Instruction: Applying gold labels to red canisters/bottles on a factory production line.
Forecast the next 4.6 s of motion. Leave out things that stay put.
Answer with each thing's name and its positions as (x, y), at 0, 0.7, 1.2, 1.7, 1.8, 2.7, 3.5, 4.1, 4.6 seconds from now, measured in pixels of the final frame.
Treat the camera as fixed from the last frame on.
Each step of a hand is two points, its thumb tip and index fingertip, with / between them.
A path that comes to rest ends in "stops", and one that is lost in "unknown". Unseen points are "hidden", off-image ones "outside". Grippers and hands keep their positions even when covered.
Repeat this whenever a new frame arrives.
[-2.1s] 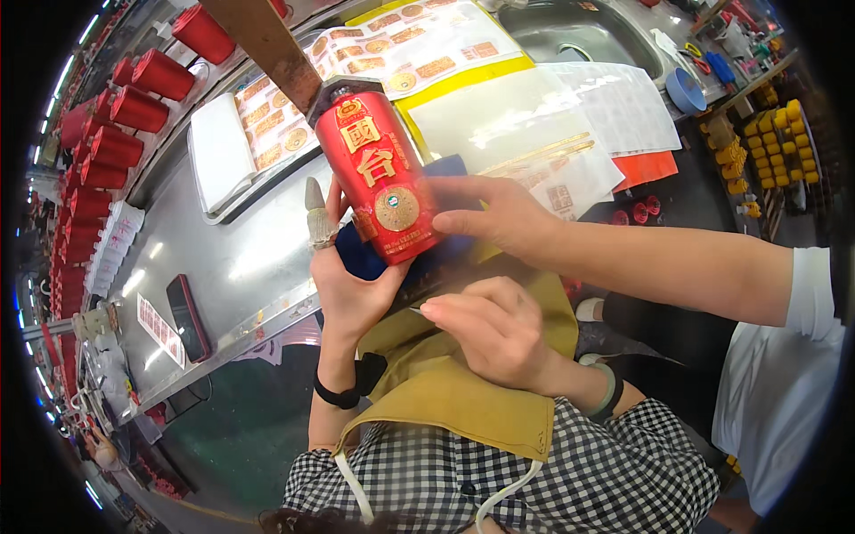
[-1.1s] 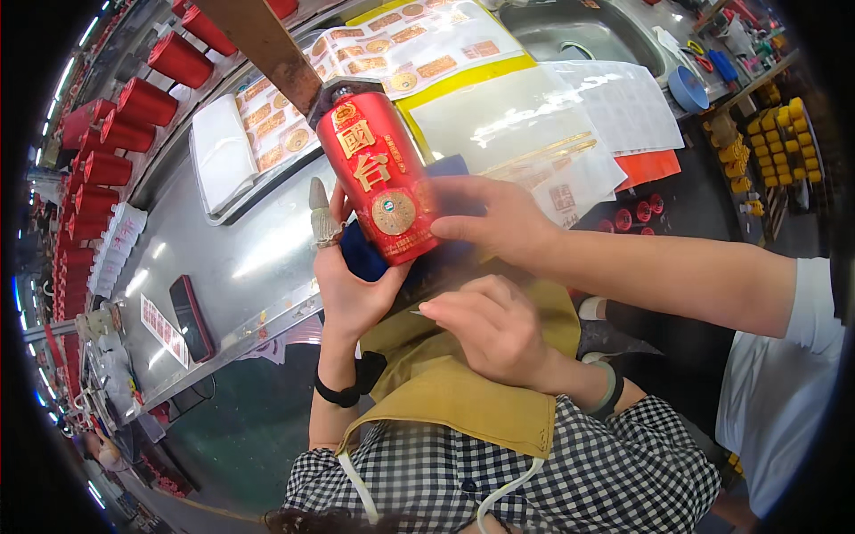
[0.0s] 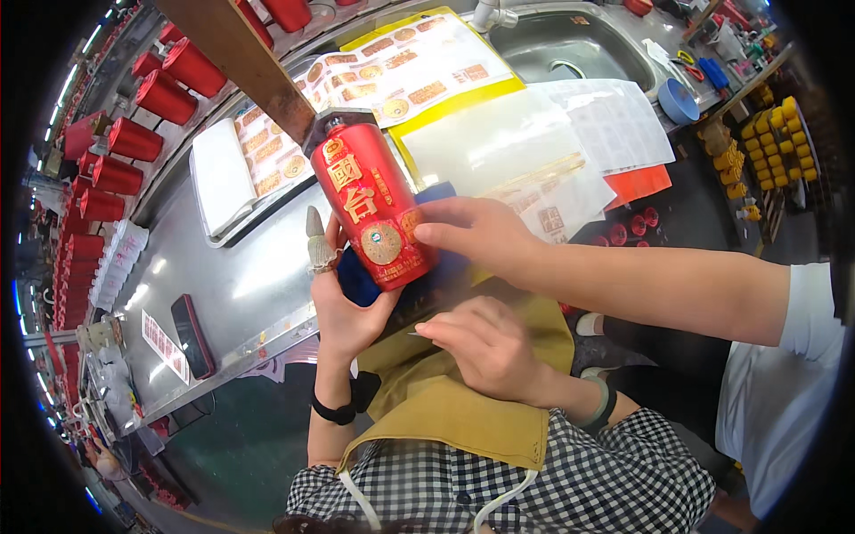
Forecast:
small dark scraper card: (417, 334) (474, 334) (460, 345) (465, 341) hidden hidden hidden hidden hidden
left hand: (400, 276)/(323, 209) (319, 356)/(223, 303) (349, 338)/(288, 294) (363, 331)/(295, 290) (359, 333)/(293, 297) (449, 289)/(433, 270) (470, 288)/(459, 272) (476, 289)/(464, 276) (477, 291)/(467, 280)
right hand: (447, 341)/(430, 325) (437, 350)/(437, 330) (433, 352)/(429, 345) (435, 347)/(436, 338) (438, 337)/(436, 313) (449, 321)/(451, 297) (436, 328)/(439, 310) (456, 316)/(460, 295) (454, 314)/(455, 283)

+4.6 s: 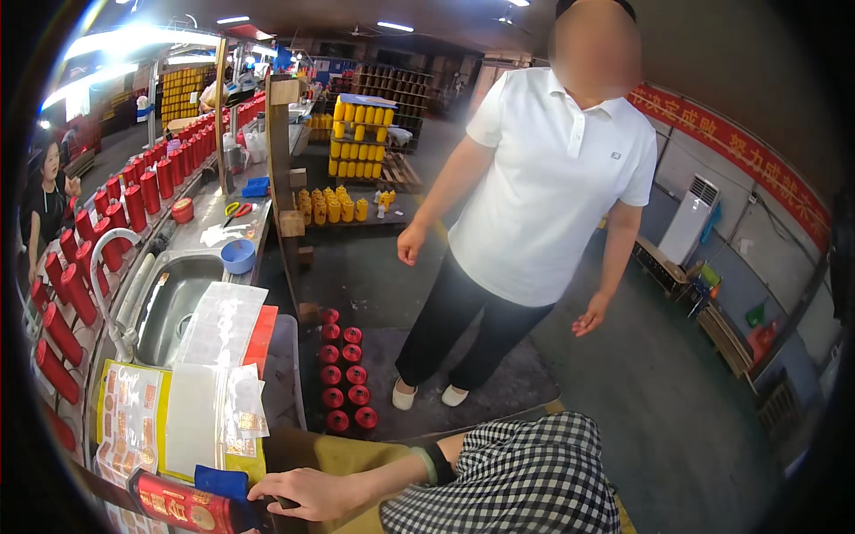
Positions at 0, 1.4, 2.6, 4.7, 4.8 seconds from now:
left hand: (261, 489)/(254, 491) (259, 491)/(254, 494) outside (246, 500)/(185, 506) (250, 508)/(183, 515)
right hand: (273, 509)/(256, 498) (287, 499)/(243, 478) (257, 491)/(241, 494) (216, 463)/(200, 453) (213, 473)/(196, 462)

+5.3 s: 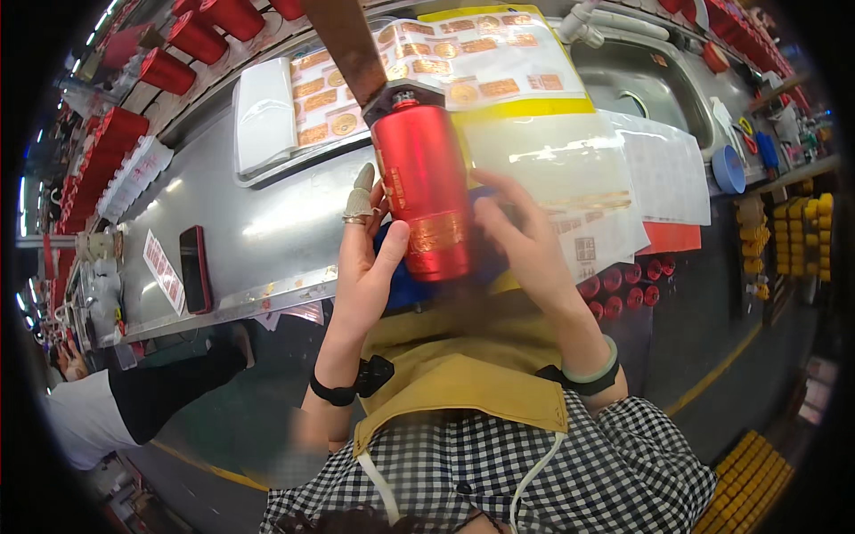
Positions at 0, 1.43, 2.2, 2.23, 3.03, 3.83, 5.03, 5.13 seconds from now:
gold label: hidden hidden (417, 232) (419, 231) (439, 230) (430, 232) (427, 235) (424, 237)
left hand: (402, 225)/(371, 171) (414, 226)/(374, 169) (452, 268)/(373, 182) (454, 268)/(375, 183) (417, 232)/(400, 186) (403, 230)/(382, 189) (395, 229)/(375, 198) (397, 234)/(375, 204)
right hand: (473, 208)/(474, 176) (504, 202)/(508, 182) (514, 203)/(509, 183) (513, 203)/(507, 183) (468, 219)/(471, 199) (451, 227)/(467, 190) stops

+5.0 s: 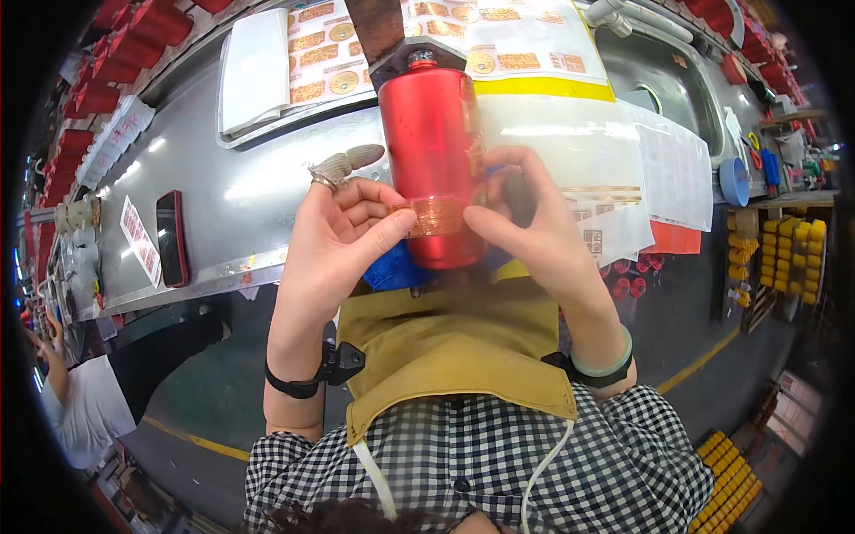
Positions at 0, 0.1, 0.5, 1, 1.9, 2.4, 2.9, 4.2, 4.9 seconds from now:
small dark scraper card: (516, 195) (517, 196) (517, 194) (517, 193) (516, 195) (517, 196) (514, 197) (517, 193) (448, 178)
left hand: (401, 208)/(378, 170) (402, 214)/(377, 176) (403, 215)/(376, 191) (405, 217)/(378, 187) (405, 223)/(380, 170) (405, 222)/(381, 177) (406, 218)/(379, 187) (424, 207)/(391, 143) (455, 255)/(414, 193)
right hand: (468, 214)/(481, 169) (466, 216)/(482, 167) (464, 218)/(484, 170) (466, 216)/(482, 168) (464, 221)/(478, 169) (461, 228)/(479, 169) (448, 234)/(481, 171) (461, 208)/(492, 164) (478, 195)/(461, 150)

